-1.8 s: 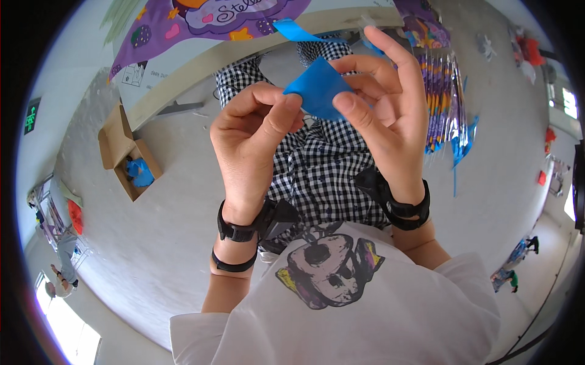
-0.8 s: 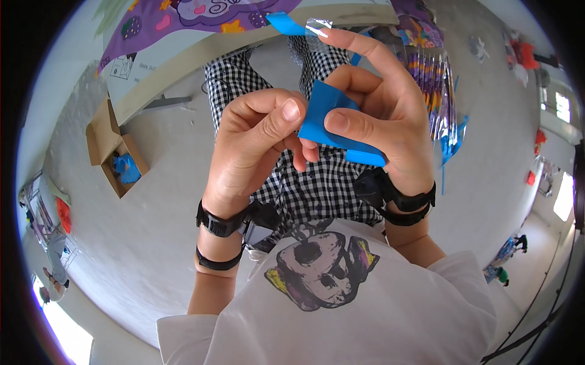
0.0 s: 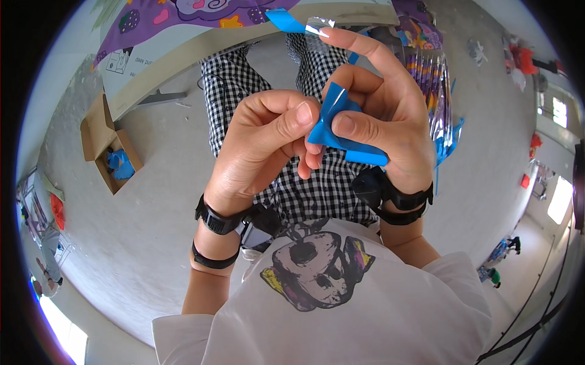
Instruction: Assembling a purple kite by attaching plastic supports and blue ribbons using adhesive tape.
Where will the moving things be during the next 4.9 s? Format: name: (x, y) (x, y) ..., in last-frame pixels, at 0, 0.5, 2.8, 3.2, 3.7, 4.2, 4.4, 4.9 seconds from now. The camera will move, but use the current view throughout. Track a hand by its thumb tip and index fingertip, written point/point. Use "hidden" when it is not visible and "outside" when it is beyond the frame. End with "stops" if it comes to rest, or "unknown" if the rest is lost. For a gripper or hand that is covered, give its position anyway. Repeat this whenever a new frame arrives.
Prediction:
blue ribbon: (329, 123) (333, 124) (278, 91) (274, 76) (282, 74) (281, 71) (279, 65) (290, 85)
piece of clear tape: (319, 26) (326, 24) outside outside outside outside outside hidden
left hand: (296, 99)/(317, 122) (301, 98)/(320, 119) (238, 100)/(240, 90) (269, 63)/(273, 57) (260, 47)/(270, 52) (262, 53)/(272, 61) (264, 56)/(274, 63) (259, 54)/(275, 60)
right hand: (333, 126)/(327, 35) (338, 116)/(334, 33) (320, 38)/outside (254, 38)/(263, 2) (271, 34)/outside (264, 38)/outside (274, 13)/outside (302, 44)/(327, 8)

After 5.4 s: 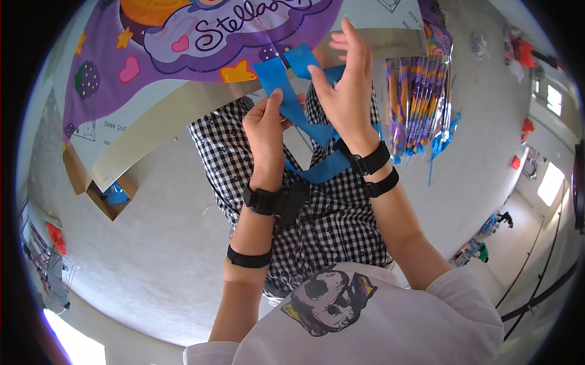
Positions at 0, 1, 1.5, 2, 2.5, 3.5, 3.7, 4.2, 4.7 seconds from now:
blue ribbon: (313, 130) (306, 118) (306, 119) (306, 123) (306, 122) (305, 122) (305, 122) (303, 120) (299, 118)
left hand: (277, 91)/(293, 94) (275, 96)/(288, 99) (270, 93)/(280, 94) (268, 93)/(279, 92) (268, 92)/(279, 94) (269, 92)/(280, 92) (269, 92)/(280, 93) (257, 114)/(255, 95) (259, 114)/(261, 81)
right hand: (315, 64)/(349, 21) (275, 67)/(305, 6) (275, 68)/(304, 7) (274, 67)/(304, 7) (274, 66)/(302, 10) (272, 69)/(300, 15) (272, 70)/(300, 15) stops

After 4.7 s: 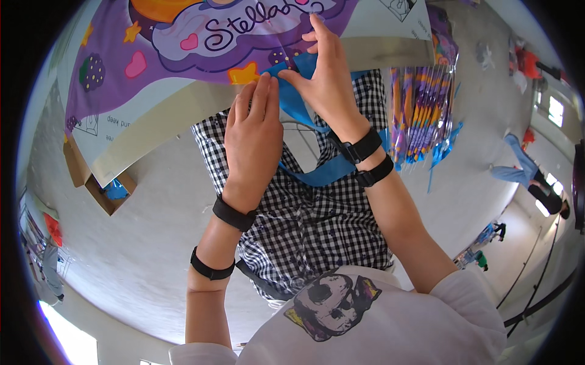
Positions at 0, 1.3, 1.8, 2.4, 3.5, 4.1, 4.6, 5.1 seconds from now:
blue ribbon: (307, 121) (309, 128) hidden hidden (311, 128) (304, 125) (316, 186) (323, 184)
piece of clear tape: (314, 15) (292, 58) (294, 50) (288, 55) (297, 57) (287, 63) (285, 62) (286, 57)
right hand: (286, 73)/(315, 19) (295, 71)/(296, 48) (288, 66)/(306, 36) (297, 62)/(299, 55) (293, 67)/(301, 46) (287, 64)/(303, 54) (290, 55)/(300, 51) (287, 51)/(292, 52)

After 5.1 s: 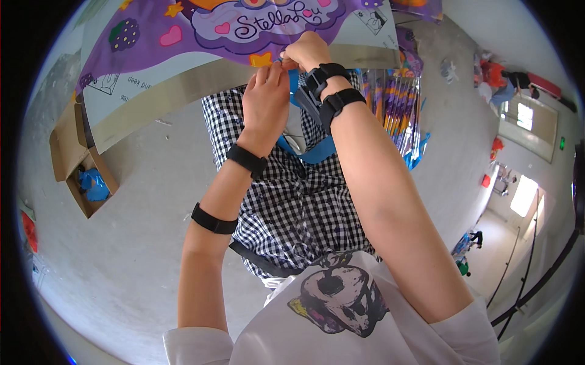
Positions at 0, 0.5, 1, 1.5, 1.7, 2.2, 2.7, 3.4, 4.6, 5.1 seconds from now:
purple cartoon kite: (256, 16) (256, 16) (256, 16) (256, 16) (256, 16) (256, 16) (256, 16) outside outside outside
blue ribbon: (315, 153) (319, 152) (321, 149) (298, 104) (293, 99) (317, 117) stops
left hand: (275, 90)/(283, 67) (277, 86)/(283, 65) (278, 87)/(283, 67) (270, 94)/(279, 69) (272, 88)/(275, 66) (277, 91)/(282, 60) (251, 84)/(247, 54) outside outside unknown
right hand: (285, 52)/(288, 54) (284, 52)/(287, 50) (281, 53)/(293, 57) (281, 62)/(297, 66) (281, 66)/(294, 64) (324, 86)/(331, 83) (304, 83)/(313, 84) (354, 10)/(360, 6) (333, 19)/(338, 12) (333, 17)/(337, 11)

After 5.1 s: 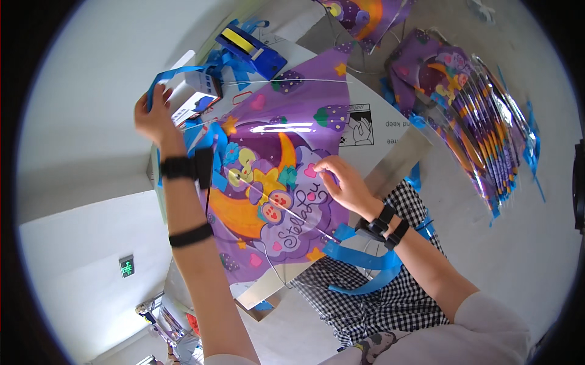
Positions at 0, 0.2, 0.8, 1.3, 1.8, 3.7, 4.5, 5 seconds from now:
purple cartoon kite: (267, 173) (267, 173) (267, 173) (267, 173) (267, 173) (268, 177) (268, 211) (265, 213)
blue ribbon: (174, 72) (142, 163) (392, 358) (419, 324) (397, 322) (554, 195) (433, 167) (419, 169)
left hand: (161, 86)/(157, 88) (140, 204)/(139, 198) (352, 363)/(356, 351) (405, 345)/(398, 319) (383, 327)/(382, 316) (361, 224)/(337, 199) (392, 186)/(383, 160) (384, 208)/(376, 184)
right hand: (325, 174)/(322, 168) (329, 170)/(328, 157) (392, 355)/(392, 348) (420, 329)/(406, 329) (414, 327)/(404, 323) (533, 197)/(534, 189) (414, 184)/(412, 182) (406, 184)/(412, 179)

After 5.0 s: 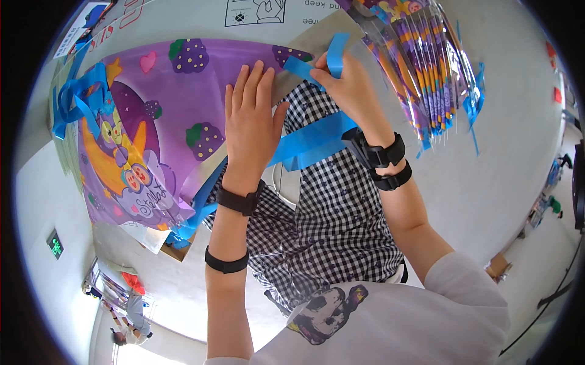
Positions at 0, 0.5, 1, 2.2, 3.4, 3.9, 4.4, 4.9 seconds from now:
blue ribbon: (335, 55) (323, 59) (324, 67) (331, 70) outside outside outside (317, 18)
left hand: (282, 101)/(272, 69) (288, 108)/(288, 72) unknown
right hand: (315, 71)/(323, 66) (307, 66)/(301, 62) (307, 71)/(299, 67) (319, 68)/(316, 62) unknown

